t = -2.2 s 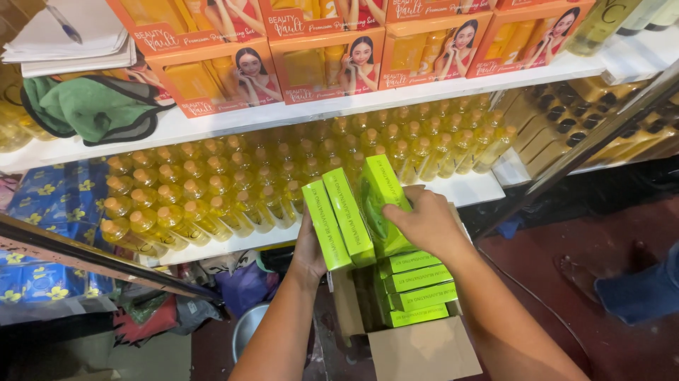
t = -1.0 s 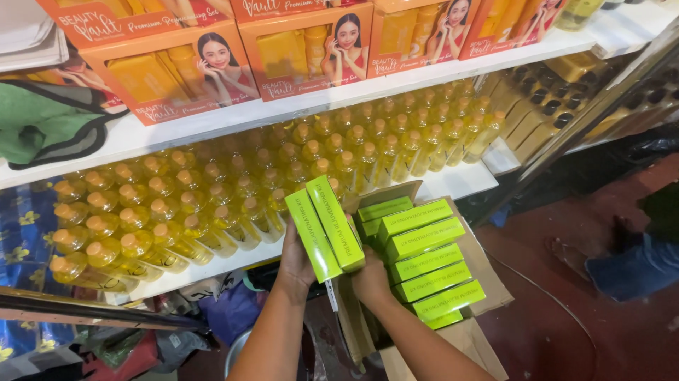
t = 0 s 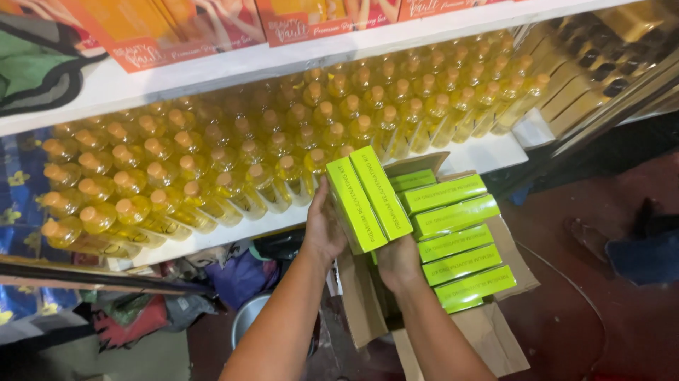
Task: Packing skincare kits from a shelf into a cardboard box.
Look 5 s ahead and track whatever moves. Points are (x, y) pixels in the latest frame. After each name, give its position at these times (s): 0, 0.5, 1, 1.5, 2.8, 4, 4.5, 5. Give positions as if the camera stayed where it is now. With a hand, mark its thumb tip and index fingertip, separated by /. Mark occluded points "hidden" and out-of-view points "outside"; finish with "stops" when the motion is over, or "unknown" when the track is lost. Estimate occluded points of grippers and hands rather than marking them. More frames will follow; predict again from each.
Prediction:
lime green skincare kit box: (354, 205) (350, 226) (344, 237) (341, 245) (349, 204) (372, 218) (374, 210) (372, 208)
lime green skincare kit box: (381, 194) (379, 207) (379, 217) (373, 220) (372, 239) (385, 257) (385, 254) (389, 259)
left hand: (322, 178)/(345, 177) (324, 189)/(347, 186) (334, 197)/(331, 201) (345, 210)/(352, 205) (346, 211)/(349, 203) (375, 227)/(373, 231) (370, 240)/(373, 218) (375, 243)/(374, 219)
right hand: (397, 216)/(379, 205) (384, 227)/(379, 209) (365, 245)/(369, 232) (370, 244)/(374, 228) (367, 267)/(374, 240) (384, 289)/(399, 279) (381, 286)/(395, 276) (396, 297)/(403, 262)

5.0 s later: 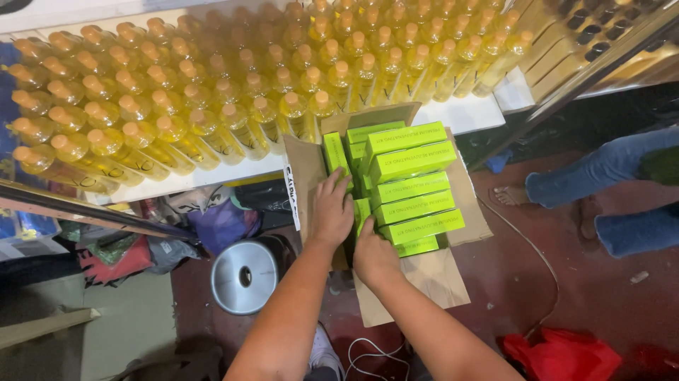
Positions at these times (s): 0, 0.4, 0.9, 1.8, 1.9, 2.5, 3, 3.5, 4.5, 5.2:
lime green skincare kit box: (336, 156) (335, 148) (305, 227) (305, 227) (305, 227) (305, 227) (305, 227) (305, 227) hidden hidden
lime green skincare kit box: (362, 215) (365, 227) (371, 249) (371, 249) (371, 249) (371, 249) hidden hidden hidden hidden
left hand: (348, 198)/(349, 176) (351, 182)/(337, 150) (348, 189)/(344, 146) (382, 190)/(371, 133) (382, 182)/(367, 123) (313, 152)/(276, 25) unknown
right hand: (366, 250)/(375, 219) (364, 227)/(363, 187) (375, 208)/(377, 163) (391, 186)/(394, 118) (386, 180)/(390, 106) (325, 127)/outside unknown

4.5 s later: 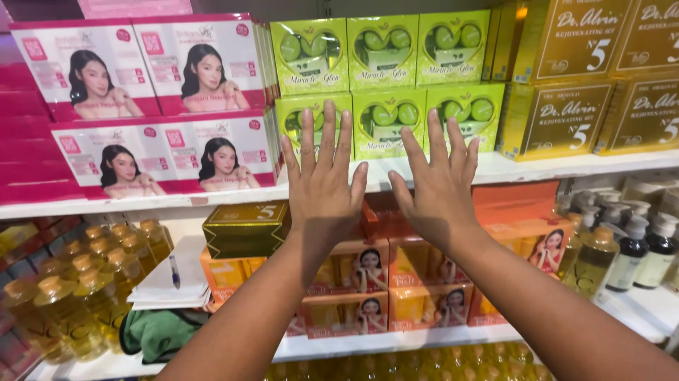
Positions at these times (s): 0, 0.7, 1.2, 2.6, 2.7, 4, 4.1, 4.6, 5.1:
lime green skincare kit box: (383, 52) (383, 52) (383, 52) (383, 52) (383, 52) (371, 62) (372, 62) (402, 43) (411, 55)
left hand: (365, 166)/(345, 113) (350, 89)/(330, 44) (351, 83)/(326, 25) (325, 78)/(307, 19) (325, 78)/(308, 19) (330, 51)/(307, 24) (330, 52)/(308, 23) (324, 67)/(312, 22) (336, 51)/(323, 14)
right hand: (392, 177)/(405, 129) (373, 98)/(388, 55) (368, 77)/(384, 44) (361, 74)/(374, 15) (361, 77)/(372, 17) (363, 75)/(378, 29) (364, 75)/(380, 30) (391, 53)/(409, 1) (400, 68)/(416, 15)

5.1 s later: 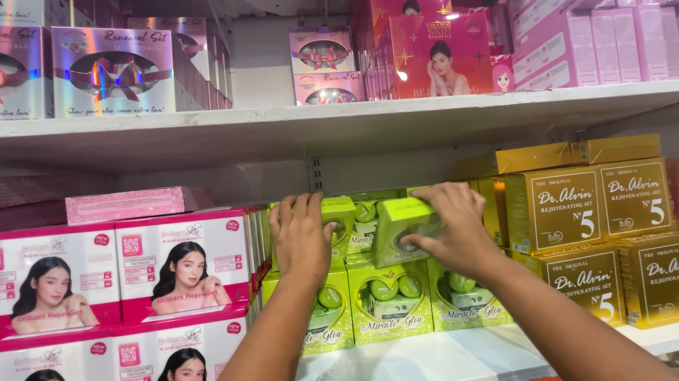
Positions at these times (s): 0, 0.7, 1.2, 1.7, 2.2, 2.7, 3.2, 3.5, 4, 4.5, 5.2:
lime green skincare kit box: (414, 229) (391, 237) (362, 235) (356, 235) (358, 235) (368, 238) (363, 235) (344, 223) (363, 223) (379, 254) (367, 292)
lime green skincare kit box: (314, 229) (340, 226) (338, 213) (334, 216) (330, 220) (326, 224) (318, 223) (320, 206) (338, 204) (348, 232) (307, 296)
lime green skincare kit box: (441, 220) (441, 220) (441, 220) (441, 220) (434, 224) (442, 226) (437, 223) (420, 220) (395, 272) (412, 304) (402, 357)
left hand: (333, 225)/(318, 194) (355, 230)/(330, 194) (320, 219)/(319, 201) (344, 227)/(311, 206) (345, 226)/(309, 207) (358, 235)/(312, 213) (352, 231)/(310, 216) (333, 226)/(292, 216) (355, 247)/(296, 217) (368, 283)/(300, 243) (354, 308)/(299, 286)
right hand: (404, 244)/(414, 194) (385, 254)/(396, 207) (347, 249)/(354, 203) (371, 246)/(375, 189) (418, 243)/(429, 198) (416, 236)/(425, 191) (412, 236)/(428, 196) (402, 228)/(427, 188) (355, 292)/(376, 242) (365, 336)/(386, 280) outside/(375, 313)

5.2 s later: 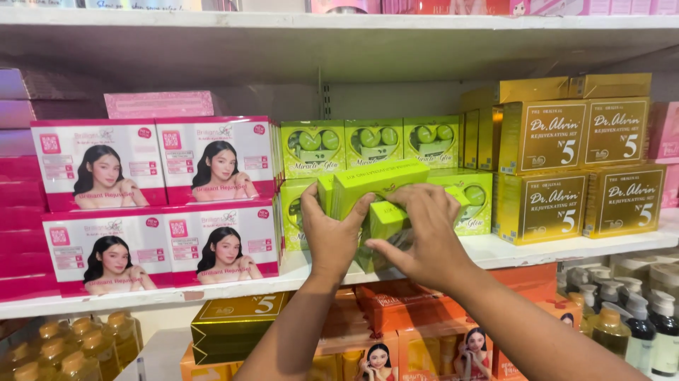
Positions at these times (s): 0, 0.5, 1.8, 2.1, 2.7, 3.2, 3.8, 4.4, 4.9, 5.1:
lime green skincare kit box: (380, 188) (366, 192) (379, 183) (382, 186) (399, 193) (417, 257) (475, 373) outside outside outside
lime green skincare kit box: (329, 190) (329, 195) hidden hidden (392, 184) (408, 242) (461, 355) outside outside outside
lime green skincare kit box: (412, 224) (400, 223) (383, 228) (386, 231) (410, 245) (430, 325) outside outside outside outside
left hand: (371, 198)/(322, 182) (344, 191)/(318, 189) (352, 201)/(326, 186) (354, 202)/(329, 184) (386, 219)/(340, 187) (402, 316)/(344, 243) outside/(392, 350) outside outside outside
right hand: (370, 247)/(391, 196) (364, 228)/(380, 184) (411, 203)/(398, 201) (415, 201)/(400, 196) (437, 214)/(410, 203) (471, 291)/(445, 258) outside/(497, 345) outside outside outside

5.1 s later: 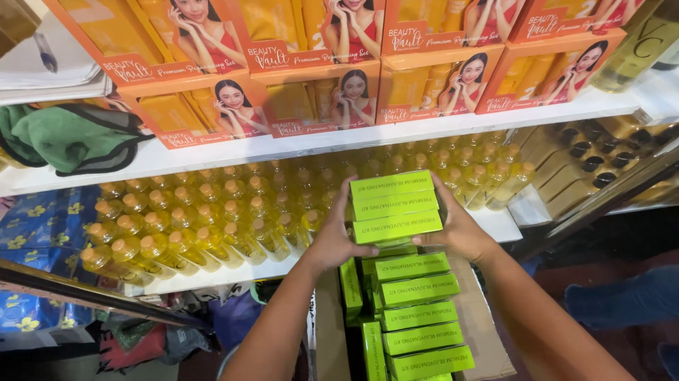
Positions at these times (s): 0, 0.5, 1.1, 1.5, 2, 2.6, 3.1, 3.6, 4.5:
lime green skincare kit box: (395, 205) (398, 214) (395, 219) (392, 225) (391, 230) (382, 231) (383, 230) (381, 236) (378, 234)
lime green skincare kit box: (392, 186) (394, 196) (391, 201) (389, 208) (388, 212) (379, 213) (378, 210) (375, 216) (360, 200)
lime green skincare kit box: (398, 230) (401, 236) (398, 240) (395, 244) (393, 248) (386, 250) (387, 249) (386, 255) (386, 255)
left hand: (378, 254)/(352, 174) (383, 260)/(350, 188) (381, 267)/(350, 196) (378, 270)/(355, 198) (373, 268)/(353, 204) (355, 219)/(345, 206) (372, 221)/(355, 202) (361, 226)/(348, 208) (327, 181)/(327, 182)
right hand: (413, 242)/(425, 172) (418, 249)/(424, 182) (419, 253)/(420, 187) (415, 259)/(415, 193) (411, 261)/(418, 198) (405, 220)/(409, 201) (388, 233)/(403, 199) (392, 230)/(403, 203) (382, 204)/(385, 176)

